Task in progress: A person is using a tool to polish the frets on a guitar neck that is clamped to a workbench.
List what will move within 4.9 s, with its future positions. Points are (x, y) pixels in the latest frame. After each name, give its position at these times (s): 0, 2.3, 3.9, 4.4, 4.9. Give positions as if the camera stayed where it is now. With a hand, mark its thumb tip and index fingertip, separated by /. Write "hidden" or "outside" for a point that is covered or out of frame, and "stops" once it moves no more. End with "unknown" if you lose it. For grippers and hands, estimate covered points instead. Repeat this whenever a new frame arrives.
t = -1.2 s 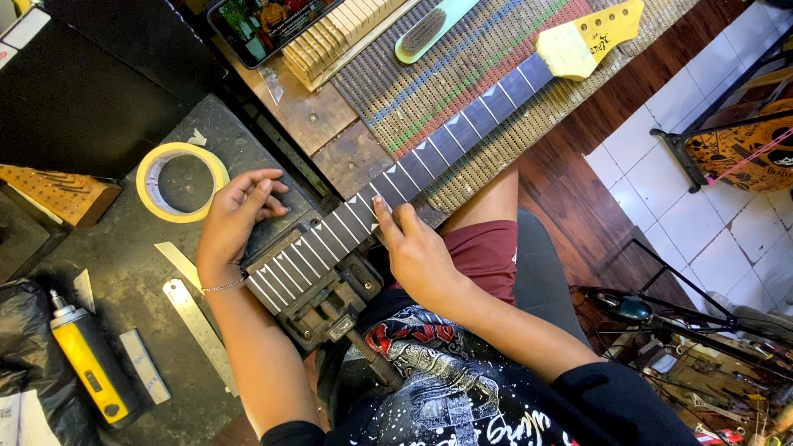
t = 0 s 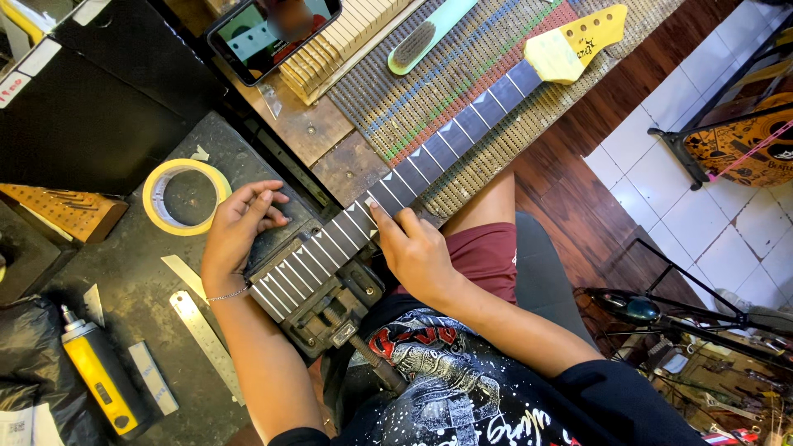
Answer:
small piece of fret-polishing sandpaper: (370, 202) (394, 220) (378, 210) (382, 206) (385, 202)
left hand: (267, 192)/(279, 182) (261, 178)/(268, 169) (264, 193)/(274, 184) unknown
right hand: (385, 229)/(369, 208) (403, 255)/(389, 230) (403, 241)/(388, 201) (382, 239)/(386, 226) (389, 232)/(379, 198)

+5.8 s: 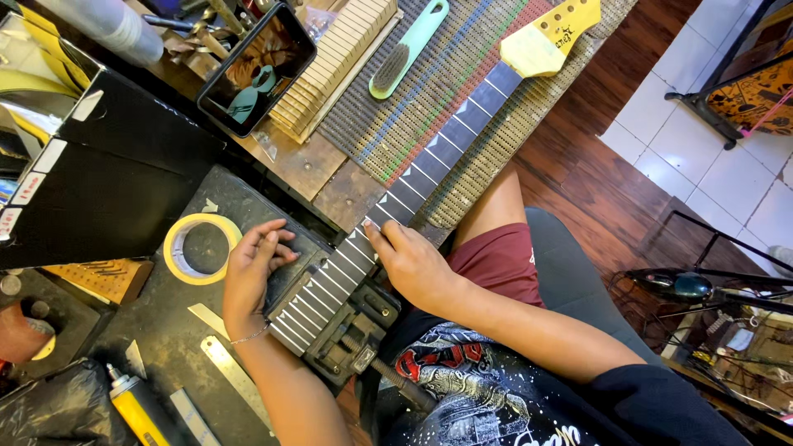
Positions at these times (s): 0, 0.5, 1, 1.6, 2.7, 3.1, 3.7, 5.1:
small piece of fret-polishing sandpaper: (367, 223) (362, 219) (359, 217) (359, 216) (357, 224) stops
right hand: (380, 242)/(369, 227) (373, 242)/(362, 226) (372, 243)/(366, 222) (376, 245)/(365, 223) (377, 249)/(360, 228) (379, 253)/(358, 233) (373, 253)/(357, 233) (380, 258)/(354, 234)

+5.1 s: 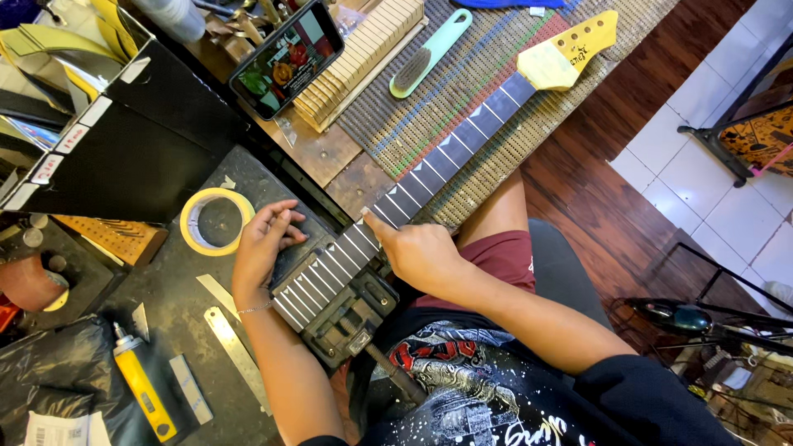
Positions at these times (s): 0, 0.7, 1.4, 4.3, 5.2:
small piece of fret-polishing sandpaper: (364, 212) (381, 228) (380, 228) (391, 225) (370, 211)
right hand: (387, 242)/(365, 217) (404, 256)/(377, 229) (404, 255)/(376, 229) (400, 258)/(384, 224) (392, 243)/(372, 217)

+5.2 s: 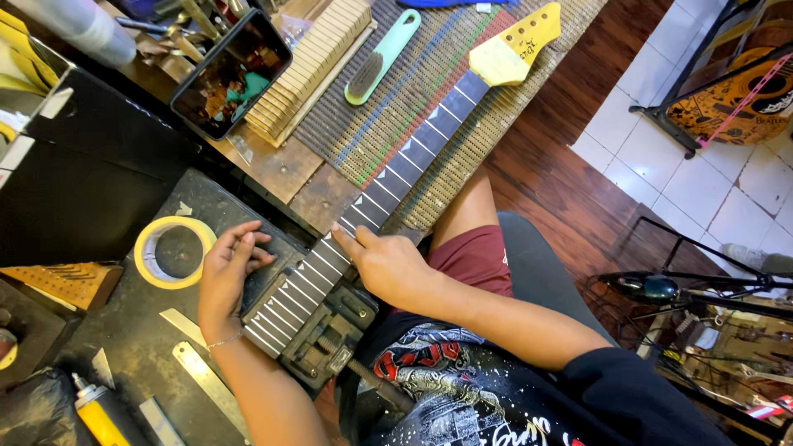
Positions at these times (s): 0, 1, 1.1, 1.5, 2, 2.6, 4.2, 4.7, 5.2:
small piece of fret-polishing sandpaper: (336, 227) (337, 218) (348, 226) (346, 227) (355, 237) (332, 224) (358, 237) (360, 227) (355, 225)
right hand: (362, 256)/(338, 232) (359, 254)/(341, 224) (364, 254)/(344, 223) (372, 261)/(350, 231) (375, 262)/(357, 240) (355, 255)/(336, 232) (378, 265)/(359, 241) (372, 265)/(358, 226) (371, 265)/(351, 228)

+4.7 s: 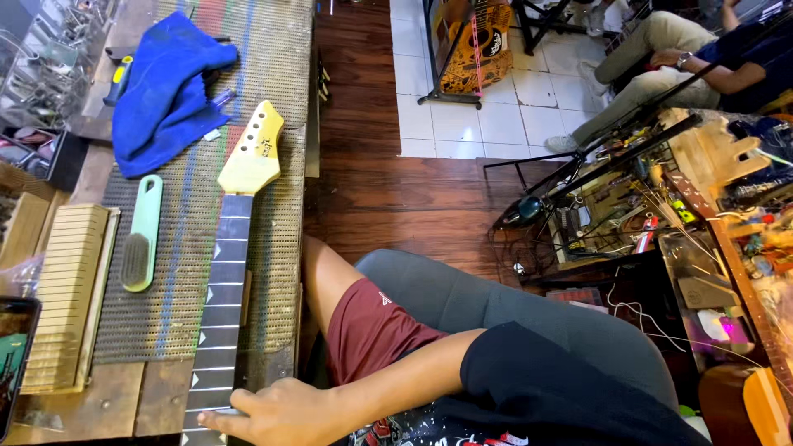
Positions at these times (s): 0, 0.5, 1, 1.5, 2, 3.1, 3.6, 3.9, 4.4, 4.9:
small piece of fret-polishing sandpaper: (206, 416) (199, 419) (187, 437) (183, 438) (194, 435) (194, 445) outside outside outside (204, 441)
right hand: (245, 438)/(204, 417) (245, 438)/(195, 427) (234, 442)/(186, 445) (233, 441)/(184, 443) (237, 440)/(183, 440) (242, 445)/outside (234, 441)/outside (236, 435)/outside outside (253, 438)/(211, 440)

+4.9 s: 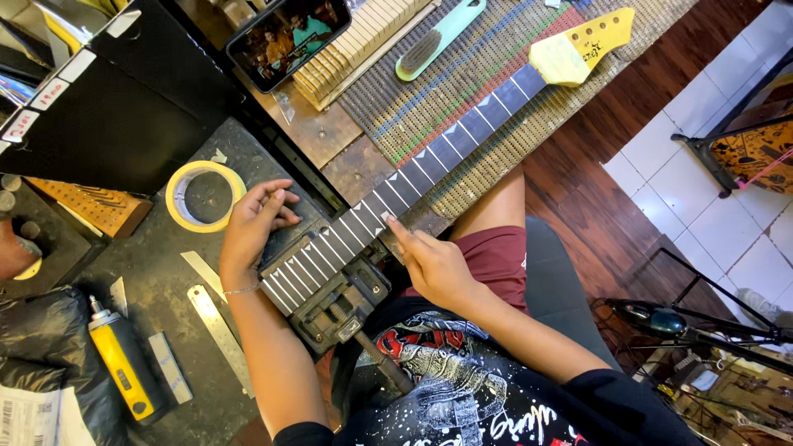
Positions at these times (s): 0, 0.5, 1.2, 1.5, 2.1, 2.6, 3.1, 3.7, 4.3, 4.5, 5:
small piece of fret-polishing sandpaper: (385, 217) (379, 213) (377, 213) (378, 218) (380, 204) (373, 195) (404, 251) (409, 198) (386, 193) (387, 198) (377, 186)
right hand: (409, 249)/(391, 221) (400, 245)/(376, 215) (398, 241)/(372, 209) (400, 250)/(375, 215) (399, 240)/(376, 205) (393, 233)/(375, 200) (423, 257)/(404, 226) (427, 228)/(414, 201) (407, 232)/(390, 200) (405, 232)/(387, 199) (405, 229)/(383, 193)

